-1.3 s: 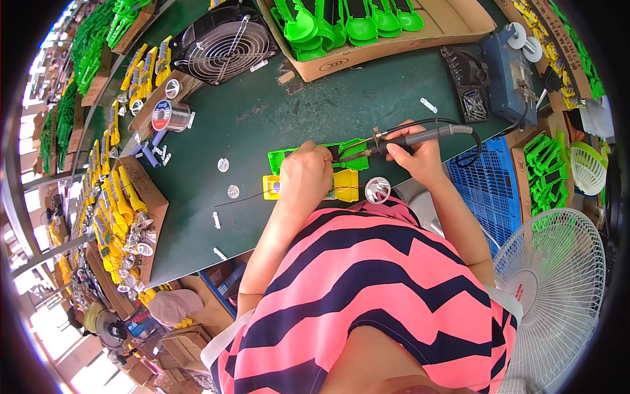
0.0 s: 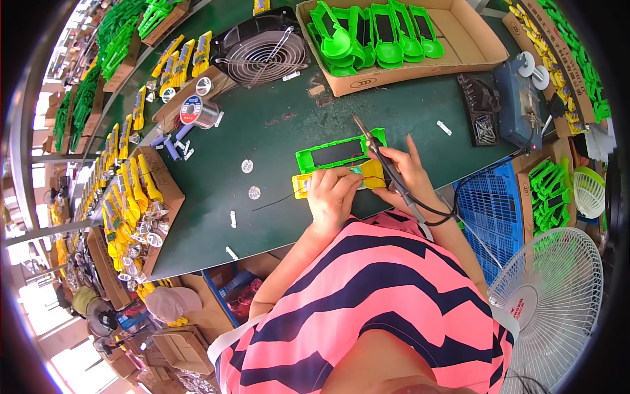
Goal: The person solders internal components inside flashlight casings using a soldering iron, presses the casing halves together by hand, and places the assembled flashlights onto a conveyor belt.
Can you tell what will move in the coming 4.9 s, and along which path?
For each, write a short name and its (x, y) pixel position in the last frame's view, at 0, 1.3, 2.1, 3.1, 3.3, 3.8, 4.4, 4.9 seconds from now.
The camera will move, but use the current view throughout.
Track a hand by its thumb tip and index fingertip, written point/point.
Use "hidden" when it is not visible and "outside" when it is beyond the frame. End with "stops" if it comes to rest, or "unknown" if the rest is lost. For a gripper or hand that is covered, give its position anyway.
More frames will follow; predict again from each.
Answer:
soldering iron with solder feeder: (392, 174) (425, 192) (426, 200) (426, 201) (426, 201) (421, 198) (432, 190) (479, 139)
left hand: (355, 182)/(357, 178) (343, 182)/(341, 180) (298, 198)/(291, 207) (342, 193)/(351, 185) (342, 194)/(352, 185) (343, 194)/(351, 185) (342, 195)/(351, 186) (291, 162)/(292, 149)
right hand: (377, 190)/(384, 152) (412, 194)/(418, 183) (410, 200)/(415, 192) (411, 199)/(415, 191) (412, 197)/(415, 191) (405, 196)/(410, 190) (424, 190)/(427, 180) (471, 140)/(474, 128)

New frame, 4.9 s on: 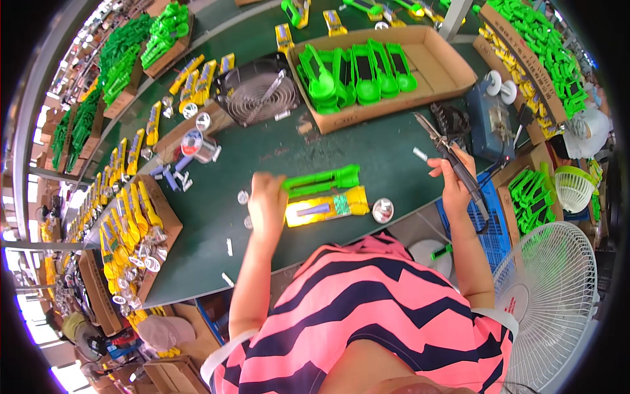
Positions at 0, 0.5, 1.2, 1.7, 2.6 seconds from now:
soldering iron with solder feeder: (453, 160) (440, 80) (422, 78) (456, 92) (398, 204)
green flashlight casing half: (320, 181) (268, 108) (258, 44) stops
yellow flashlight casing half with circuit board: (327, 207) (292, 123) (268, 49) (268, 49) hidden
green flashlight casing half: (400, 66) (400, 66) (405, 69) (417, 69) (365, 173)
yellow flashlight casing half with circuit board: (226, 67) (226, 67) (233, 80) (173, 82) (325, 217)
left hand: (283, 195)/(284, 183) (256, 153)/(229, 133) (244, 65)/(229, 63) (163, 76)/(151, 61) (346, 220)/(355, 212)
right hand: (445, 162)/(447, 150) (419, 83)/(427, 58) (419, 86)/(417, 60) (443, 86)/(441, 69) (393, 206)/(395, 193)

